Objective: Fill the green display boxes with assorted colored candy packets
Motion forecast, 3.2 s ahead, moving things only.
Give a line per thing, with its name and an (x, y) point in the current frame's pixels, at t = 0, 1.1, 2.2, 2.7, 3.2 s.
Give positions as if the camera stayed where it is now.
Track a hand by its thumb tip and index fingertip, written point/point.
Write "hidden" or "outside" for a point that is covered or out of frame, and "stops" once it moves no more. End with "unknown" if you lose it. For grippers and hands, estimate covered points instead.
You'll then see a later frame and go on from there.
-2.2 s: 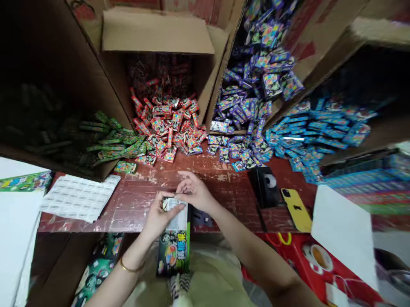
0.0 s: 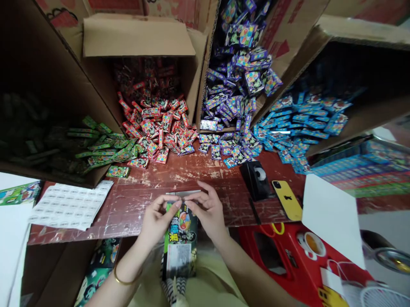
small printed candy box: (180, 236) (181, 235) hidden (305, 152) (305, 146)
left hand: (179, 202)/(178, 199) (190, 209)/(183, 201) unknown
right hand: (187, 201)/(196, 183) (183, 200)/(187, 202) unknown

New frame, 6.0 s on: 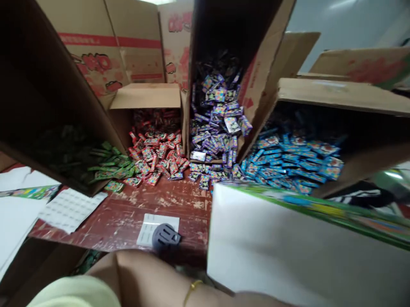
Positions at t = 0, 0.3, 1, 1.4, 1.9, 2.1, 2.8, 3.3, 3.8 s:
filled green display box: hidden (155, 208) (81, 217) (94, 220) (111, 195) (113, 194) (128, 189) (128, 189) (92, 181)

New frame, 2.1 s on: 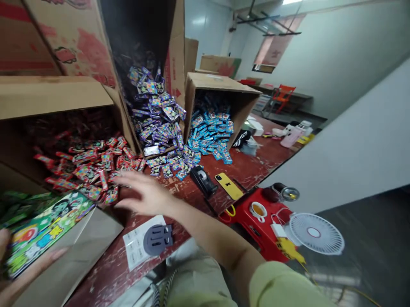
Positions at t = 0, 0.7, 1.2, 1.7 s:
filled green display box: (48, 259) (87, 223) (87, 223) outside
right hand: (155, 189)/(153, 182) (214, 182)/(212, 184) (217, 196)/(219, 200) (93, 204)/(62, 206)

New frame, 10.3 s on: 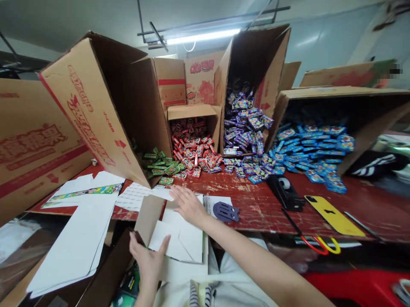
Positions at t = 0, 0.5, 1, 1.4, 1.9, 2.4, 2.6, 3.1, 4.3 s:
empty green and white display box: (174, 235) (183, 229) (173, 237) (178, 233) (180, 238) (179, 244) (181, 238) (182, 223) (180, 228)
left hand: (166, 234)/(133, 230) (174, 226)/(173, 217) (165, 229)/(148, 222) (165, 225)/(153, 218) (175, 251)/(145, 227) (168, 251)/(147, 227) (171, 249)/(142, 222) (188, 262)/(179, 232) (171, 244)/(164, 238)
right hand: (175, 207)/(168, 195) (195, 208)/(195, 197) (189, 230)/(202, 206) (196, 218)/(200, 203) (199, 227)/(201, 213) (204, 258)/(196, 239) (204, 244)/(198, 229) (206, 241)/(197, 231) (195, 242)/(209, 219)

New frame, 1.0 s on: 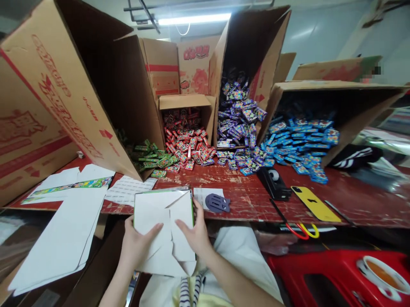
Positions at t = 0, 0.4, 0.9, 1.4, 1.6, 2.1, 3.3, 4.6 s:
empty green and white display box: (164, 230) (169, 226) (171, 231) (171, 237) (172, 230) (173, 216) (172, 221) (169, 221)
left hand: (156, 223)/(139, 216) (156, 219)/(143, 213) (166, 244)/(135, 222) (159, 244)/(137, 221) (162, 242)/(132, 216) (179, 254)/(171, 225) (162, 237)/(156, 232) unknown
right hand: (181, 223)/(194, 199) (188, 211)/(192, 196) (191, 219)/(193, 205) (195, 250)/(188, 231) (195, 236)/(189, 221) (197, 233)/(188, 224) (186, 234)/(201, 212) (183, 237)/(186, 221)

